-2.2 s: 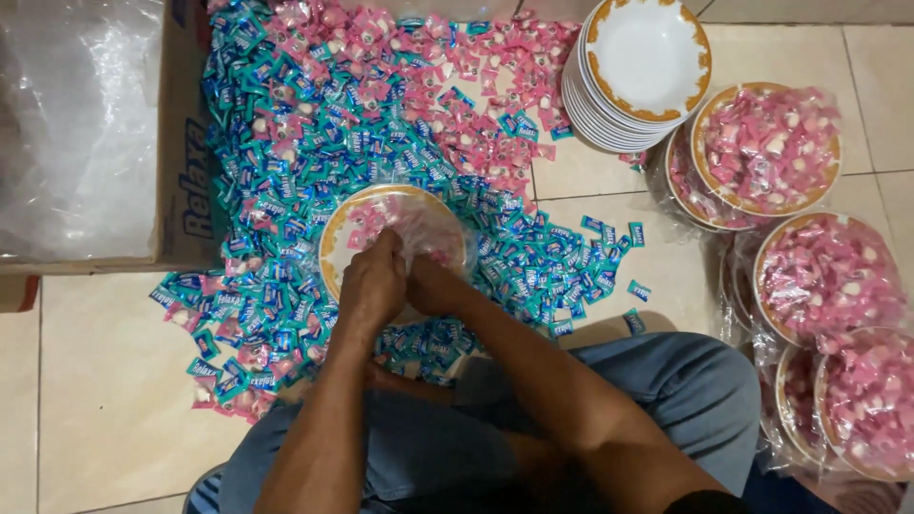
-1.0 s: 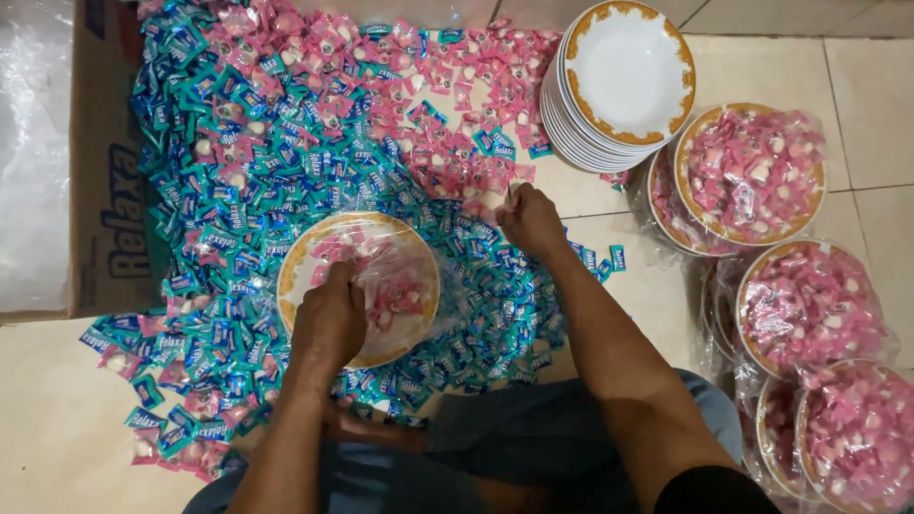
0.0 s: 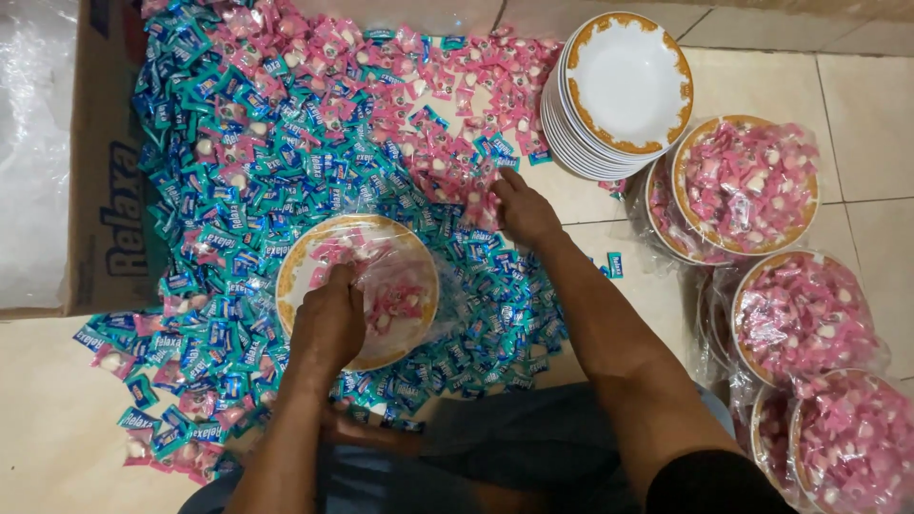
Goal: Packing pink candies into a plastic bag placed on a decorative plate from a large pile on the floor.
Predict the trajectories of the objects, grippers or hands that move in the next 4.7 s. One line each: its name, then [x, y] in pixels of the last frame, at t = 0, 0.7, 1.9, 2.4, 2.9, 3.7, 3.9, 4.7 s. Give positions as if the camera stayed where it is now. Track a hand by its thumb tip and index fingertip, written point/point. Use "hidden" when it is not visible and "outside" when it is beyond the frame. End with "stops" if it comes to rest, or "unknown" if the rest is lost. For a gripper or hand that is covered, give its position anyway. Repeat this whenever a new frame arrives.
handful of pink candies: [494, 204] [513, 210] [483, 211] [476, 198] [488, 217] [495, 199] [474, 195] [381, 304]
right hand: [500, 211]/[495, 191] [514, 214]/[519, 205] [483, 215]/[489, 204] [481, 204]/[483, 189] [492, 219]/[489, 206] [493, 203]/[502, 195] [472, 209]/[474, 201] [361, 324]/[376, 309]

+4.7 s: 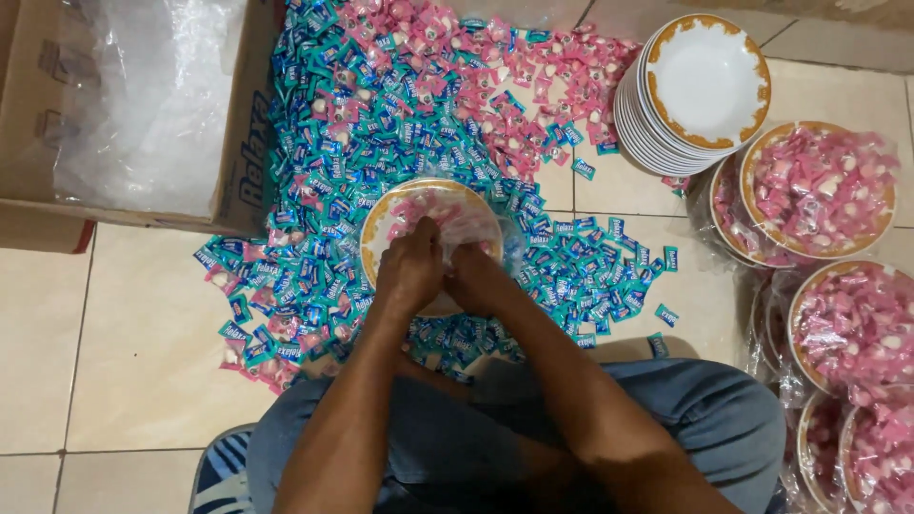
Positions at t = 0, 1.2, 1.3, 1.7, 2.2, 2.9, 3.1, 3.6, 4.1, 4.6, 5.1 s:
handful of pink candies: hidden hidden hidden hidden hidden [553, 201] [561, 189] [552, 189] [573, 205] [461, 264] hidden
right hand: [433, 280]/[445, 270] [569, 169]/[569, 162] [547, 152]/[544, 133] [572, 145]/[574, 154] [569, 159]/[578, 155] [551, 209]/[553, 193] [555, 198]/[562, 185] [548, 198]/[554, 184] [561, 211]/[559, 200] [474, 274]/[459, 248] [474, 261]/[472, 262]

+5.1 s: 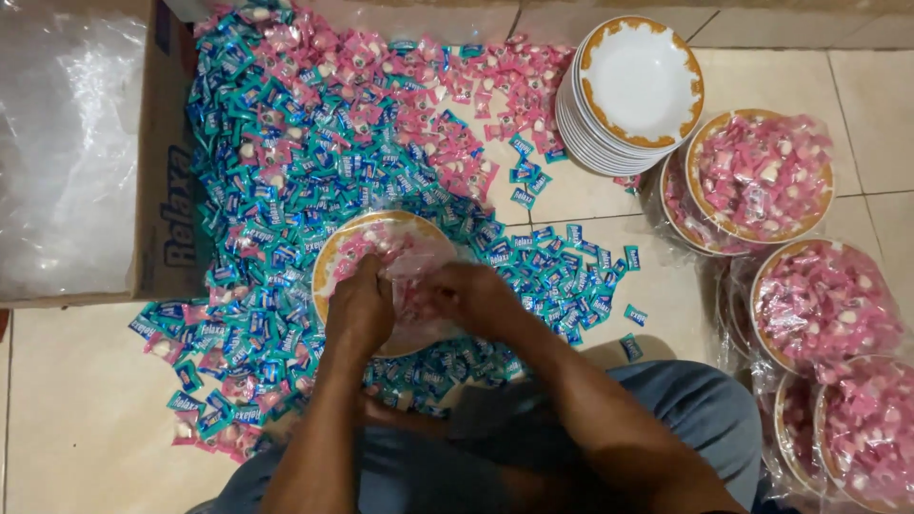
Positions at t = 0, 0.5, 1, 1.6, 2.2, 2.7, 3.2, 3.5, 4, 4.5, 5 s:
handful of pink candies: hidden [487, 190] [503, 184] [496, 201] [479, 184] [421, 292] [413, 284] hidden hidden hidden hidden
handful of pink candies: hidden hidden hidden hidden hidden hidden hidden hidden [472, 175] [542, 197] [526, 200]
left hand: [381, 273]/[385, 273] [386, 275]/[392, 278] [385, 275]/[392, 277] [388, 274]/[392, 278] [388, 275]/[393, 275] [381, 272]/[388, 271] [389, 275]/[390, 282] stops
right hand: [426, 294]/[424, 294] [503, 182]/[500, 169] [501, 188]/[504, 181] [488, 197]/[488, 182] [472, 183]/[482, 182] [411, 301]/[413, 280] [408, 316]/[405, 312] [452, 215]/[440, 212] [481, 176]/[466, 165] [549, 186]/[542, 178] [557, 191]/[552, 191]

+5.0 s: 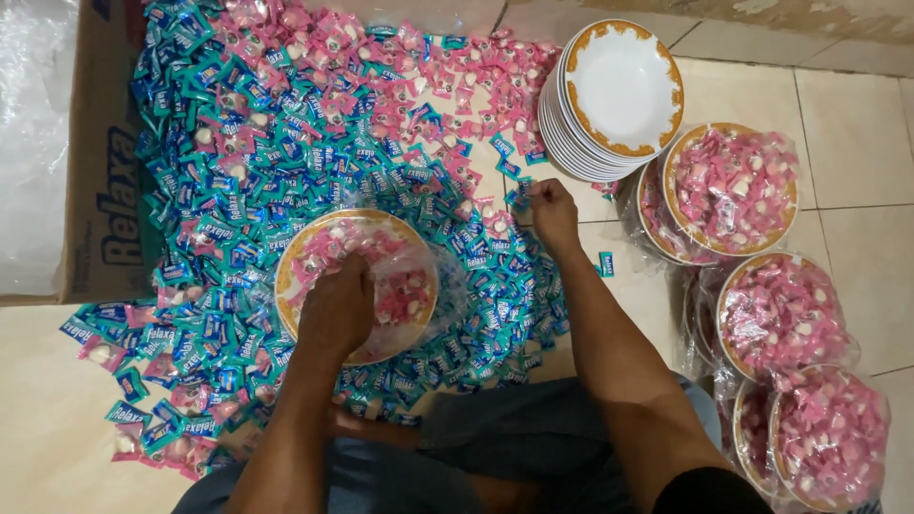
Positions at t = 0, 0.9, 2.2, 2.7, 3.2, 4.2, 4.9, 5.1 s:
handful of pink candies: [506, 200] [475, 204] [392, 304] hidden hidden hidden hidden hidden
handful of pink candies: hidden hidden hidden hidden hidden [467, 183] [436, 155] [407, 157]
right hand: [537, 193]/[532, 193] [479, 206]/[482, 199] [385, 314]/[388, 285] [389, 326]/[386, 340] [458, 177]/[440, 149] [455, 183]/[463, 167] [435, 165]/[434, 146] [415, 168]/[414, 160]

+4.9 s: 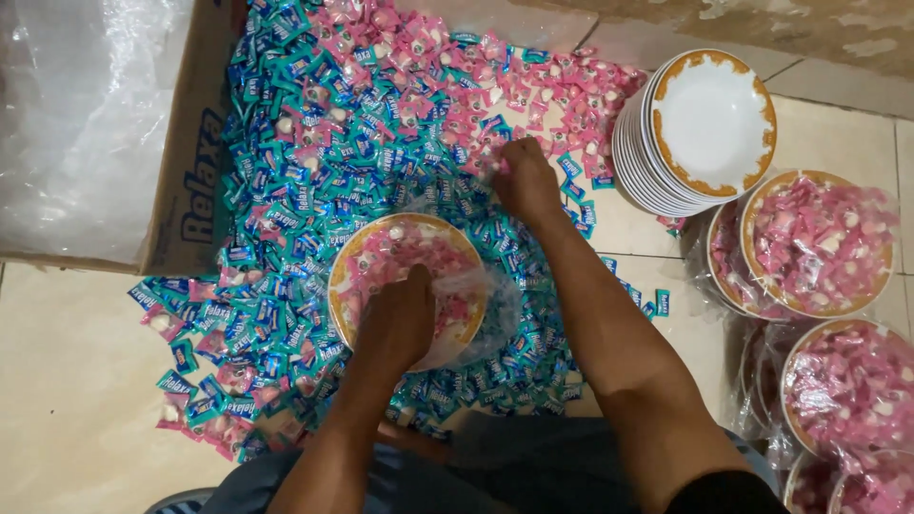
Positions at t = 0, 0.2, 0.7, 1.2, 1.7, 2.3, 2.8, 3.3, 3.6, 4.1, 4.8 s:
handful of pink candies: [501, 167] [470, 165] [509, 164] [526, 138] [509, 171] [448, 310] hidden hidden hidden hidden hidden
handful of pink candies: hidden hidden hidden hidden hidden hidden hidden hidden [530, 145] [507, 193] [497, 152]
right hand: [498, 177]/[500, 158] [477, 178]/[477, 169] [496, 175]/[499, 161] [518, 141]/[520, 138] [504, 186]/[511, 173] [429, 321]/[437, 289] [420, 369]/[420, 357] [451, 354]/[447, 331] [535, 156]/[529, 134] [510, 184]/[512, 178] [504, 156]/[504, 138]

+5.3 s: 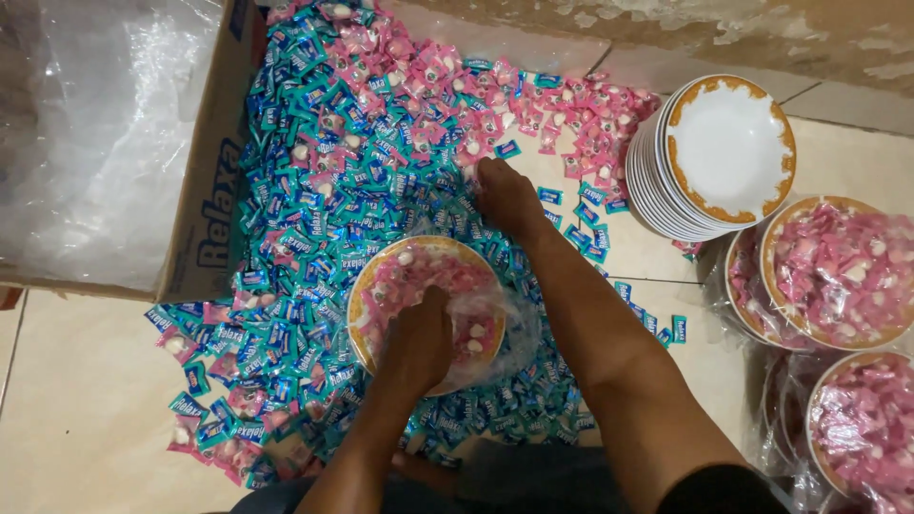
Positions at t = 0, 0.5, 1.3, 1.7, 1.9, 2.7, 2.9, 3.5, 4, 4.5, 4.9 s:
handful of pink candies: [476, 176] [478, 344] hidden hidden hidden hidden hidden hidden hidden hidden hidden
handful of pink candies: hidden hidden [571, 168] [540, 183] [561, 178] [569, 187] [572, 190] [552, 201] [530, 322] [467, 324] [457, 324]
left hand: [448, 314]/[451, 311] [450, 313]/[451, 309] [442, 316]/[443, 315] [451, 307]/[454, 319] [447, 311]/[447, 311] [449, 313]/[452, 313] [447, 313]/[449, 311] [446, 307]/[448, 305] [448, 308]/[445, 308] [441, 304]/[440, 301] [436, 299]/[435, 294]
right hand: [477, 187]/[485, 182] [475, 368]/[483, 356] [572, 180]/[578, 149] [547, 184]/[544, 172] [558, 199]/[578, 147] [572, 190]/[580, 178] [565, 201]/[578, 187] [547, 207]/[552, 190] [525, 312]/[515, 310] [461, 340]/[474, 309] [461, 339]/[435, 321]

